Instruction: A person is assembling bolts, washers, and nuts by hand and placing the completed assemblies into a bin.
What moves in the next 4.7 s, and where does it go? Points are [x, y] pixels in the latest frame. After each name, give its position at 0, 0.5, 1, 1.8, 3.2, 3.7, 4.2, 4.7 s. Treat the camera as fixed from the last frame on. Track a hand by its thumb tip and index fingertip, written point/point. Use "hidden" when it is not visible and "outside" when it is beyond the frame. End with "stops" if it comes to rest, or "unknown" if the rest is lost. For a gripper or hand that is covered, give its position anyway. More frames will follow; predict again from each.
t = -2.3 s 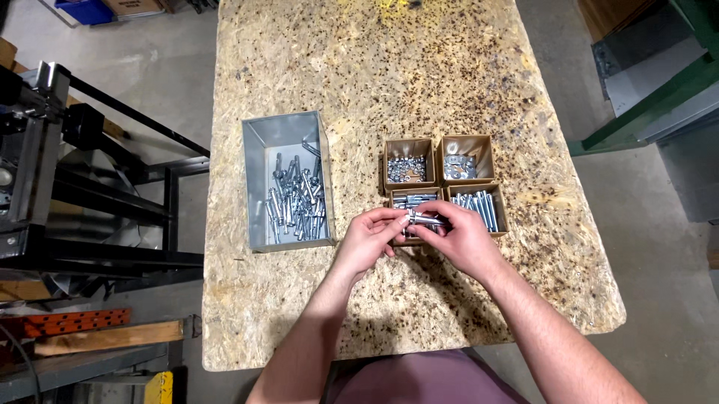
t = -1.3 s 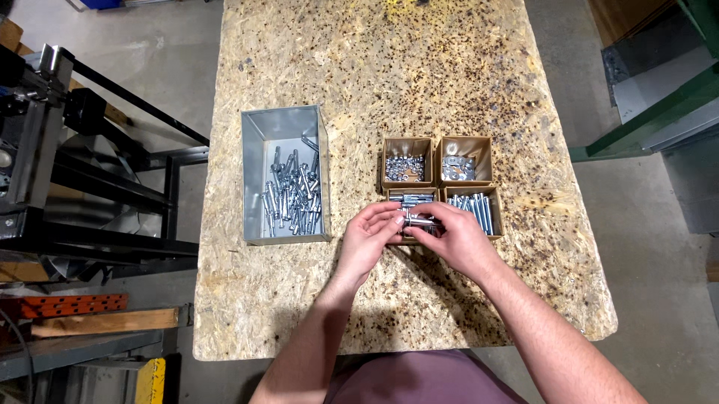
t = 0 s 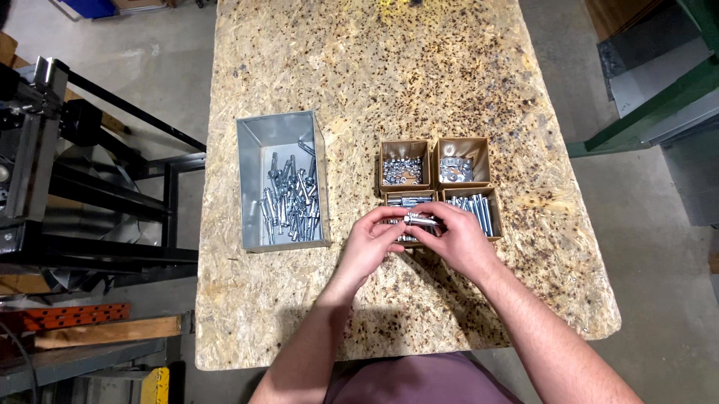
steel sleeve anchor bolt assembly: [420, 220] [413, 217] [409, 209] [414, 212] [384, 233] [339, 233] [280, 190] [308, 188]
left hand: [402, 221]/[403, 214] [391, 215]/[395, 216] [389, 204]/[389, 207] [393, 216]/[395, 206] [366, 234]/[368, 227] [338, 240]/[334, 227] [287, 188]/[283, 182] [312, 193]/[311, 187]
right hand: [413, 231]/[413, 212] [403, 226]/[404, 208] [400, 217]/[401, 200] [401, 223]/[402, 204] [375, 239]/[373, 226] [345, 233]/[346, 223] [396, 236]/[389, 228] [462, 218]/[463, 215]

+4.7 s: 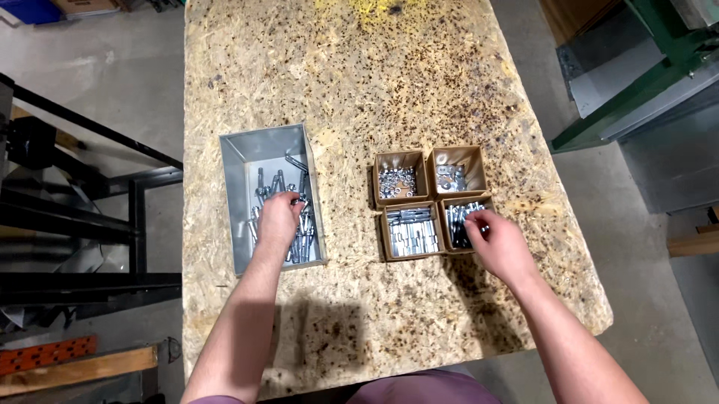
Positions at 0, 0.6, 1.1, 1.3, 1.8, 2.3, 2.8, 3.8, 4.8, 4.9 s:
threaded steel bolt: hidden hidden hidden [462, 212] [469, 228] [467, 226] [443, 212] [435, 216] [458, 219] [477, 209]
steel anchor sleeve: hidden hidden hidden hidden hidden [403, 211] [399, 215] [401, 230] [454, 218] [475, 208]
left hand: [303, 207]/[301, 200] [332, 272]/[334, 262] [388, 264]/[385, 254] [402, 237]/[402, 228] [401, 233]/[396, 226] [408, 223]/[407, 215] [398, 221]/[393, 202] [417, 236]/[413, 220] [438, 198]/[434, 185] [439, 188]/[440, 177]
right hand: [464, 227]/[464, 223] [458, 226]/[463, 214] [457, 225]/[460, 217] [457, 224]/[462, 215] [470, 235]/[472, 226] [483, 234]/[488, 223] [475, 215]/[476, 204] [465, 213]/[464, 203] [471, 222]/[463, 230] [491, 214]/[483, 224]

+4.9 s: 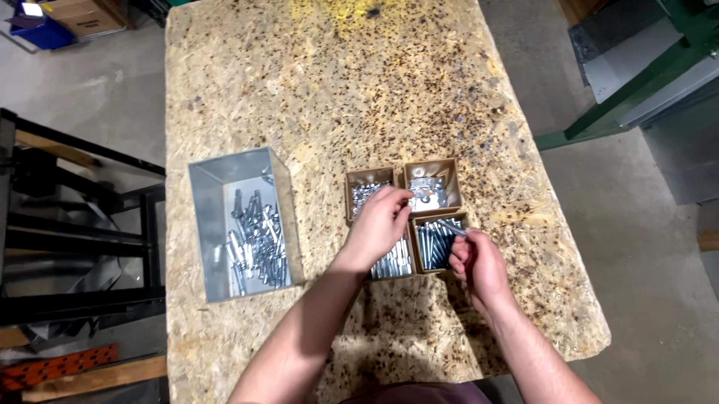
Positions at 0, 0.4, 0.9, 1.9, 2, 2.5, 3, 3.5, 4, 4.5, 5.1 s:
threaded steel bolt: [453, 228] [480, 214] [481, 217] [461, 232] [449, 234] [405, 259] [382, 278] [387, 280] [397, 270] [409, 254] [419, 253]
steel anchor sleeve: [451, 227] [479, 213] [481, 217] [462, 232] [450, 236] [406, 259] [385, 275] [386, 281] [399, 270] [410, 254] [420, 253]
small steel washer: hidden hidden hidden [425, 217] [418, 223] [387, 260] [370, 277] [368, 274] [380, 267] [393, 249] [403, 249]
left hand: [410, 208]/[413, 196] [431, 197]/[431, 197] [437, 211]/[425, 200] [426, 215]/[421, 205] [419, 230]/[412, 223] [391, 271]/[383, 268] [371, 289]/[370, 284] [368, 287]/[366, 280] [369, 276]/[377, 265] [373, 203]/[376, 204] [370, 206]/[368, 207]
right hand: [467, 233]/[460, 243] [497, 221]/[487, 229] [501, 222]/[491, 232] [481, 239]/[470, 242] [467, 241]/[457, 245] [426, 261]/[416, 265] [399, 273]/[388, 284] [380, 292]/[367, 266] [384, 282]/[383, 260] [393, 267]/[394, 242] [402, 266]/[404, 243]

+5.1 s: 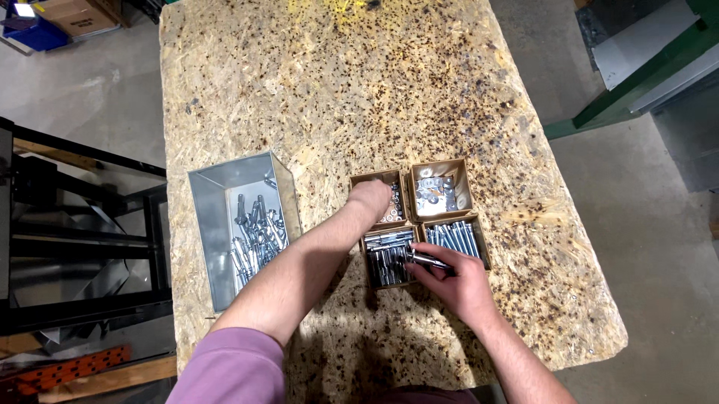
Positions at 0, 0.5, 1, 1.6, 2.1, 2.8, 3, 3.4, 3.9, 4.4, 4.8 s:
threaded steel bolt: [428, 260] [424, 257] [391, 281] [389, 276] [385, 275] [392, 281] [397, 284] [412, 283] [420, 274] [414, 276] [400, 273]
steel anchor sleeve: [429, 260] [426, 258] [392, 282] [392, 278] [387, 277] [394, 282] [400, 284] [415, 283] [423, 274] [417, 275] [403, 273]
small steel washer: [411, 256] [407, 253] [373, 278] hidden hidden hidden hidden hidden hidden hidden hidden
small steel hex nut: hidden [383, 233] [368, 275] [368, 272] [361, 267] [371, 275] [375, 282] [391, 278] [399, 272] [395, 273] [380, 269]
left hand: [374, 207]/[373, 209] [386, 245]/[385, 224] [365, 287]/[365, 269] [365, 278]/[360, 256] [356, 274]/[353, 255] [366, 284]/[366, 271] [374, 289]/[373, 269] [385, 286]/[386, 273] [389, 277]/[390, 269] [387, 278]/[388, 271] [375, 275]/[375, 260]
right hand: [410, 274]/[412, 250] [403, 269]/[404, 244] [377, 292]/[373, 269] [375, 286]/[372, 266] [374, 287]/[371, 266] [378, 291]/[377, 270] [384, 292]/[383, 270] [398, 290]/[395, 270] [407, 285]/[407, 263] [402, 280]/[401, 260] [389, 278]/[386, 258]

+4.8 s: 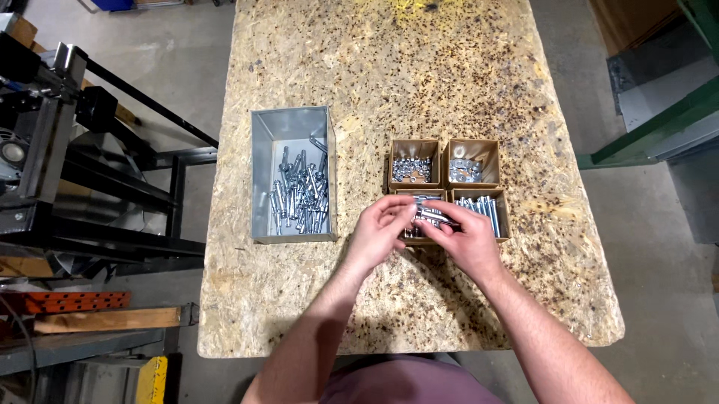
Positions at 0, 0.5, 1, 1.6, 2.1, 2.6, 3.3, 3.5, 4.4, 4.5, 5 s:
threaded steel bolt: [434, 217] [419, 221] [396, 224] [378, 225] [364, 226] [286, 184] [302, 178] hidden hidden hidden hidden
steel anchor sleeve: [436, 218] [422, 221] [397, 224] [379, 225] [365, 226] [286, 184] [302, 178] hidden hidden hidden hidden
small steel hex nut: [417, 210] [404, 215] [382, 219] [362, 220] [350, 222] hidden hidden hidden hidden hidden hidden
left hand: [413, 212]/[412, 203] [393, 221]/[394, 219] [378, 221]/[380, 216] [355, 221]/[358, 216] [344, 228]/[349, 219] [299, 186]/[292, 175] [305, 185]/[301, 177] [313, 196]/[312, 184] [379, 265]/[389, 257] [388, 262]/[396, 253] [420, 234]/[418, 217]
right hand: [421, 221]/[423, 201] [406, 225]/[408, 206] [381, 230]/[385, 210] [362, 230]/[365, 210] [350, 238]/[350, 218] [368, 235]/[381, 212] [479, 222]/[484, 216] [476, 218]/[481, 210] [459, 207]/[468, 209] [463, 208]/[469, 210] [498, 202]/[512, 197]

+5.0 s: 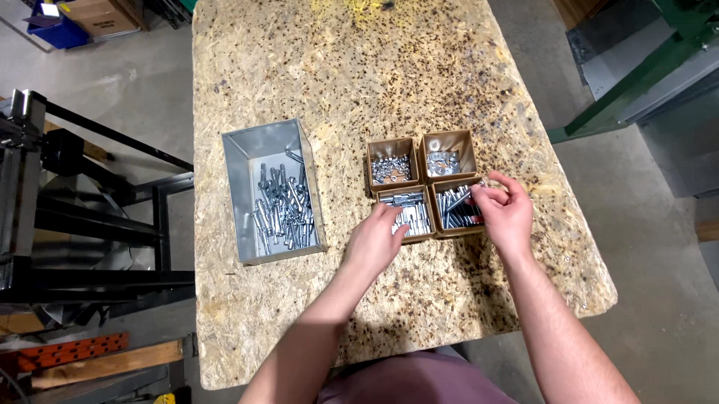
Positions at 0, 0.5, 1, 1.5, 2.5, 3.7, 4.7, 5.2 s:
threaded steel bolt: [460, 201] [464, 204] [456, 201] [422, 197] [439, 195] [509, 191] [427, 206] [430, 228]
steel anchor sleeve: hidden hidden [408, 198] [387, 201] [432, 196] [507, 190] [427, 206] [432, 228]
small steel washer: hidden hidden hidden hidden hidden hidden [417, 204] [412, 221]
left hand: [406, 231]/[401, 214] [421, 219]/[417, 208] [404, 203]/[405, 192] [374, 208]/[372, 197] [434, 200]/[426, 182] [435, 167]/[434, 172] [417, 208]/[411, 198] [406, 236]/[409, 228]
right hand: [475, 189]/[489, 182] [487, 203]/[493, 197] [480, 203]/[484, 195] [445, 198]/[448, 189] [453, 195]/[446, 198] [527, 191]/[508, 186] [435, 209]/[429, 202] [418, 228]/[415, 206]

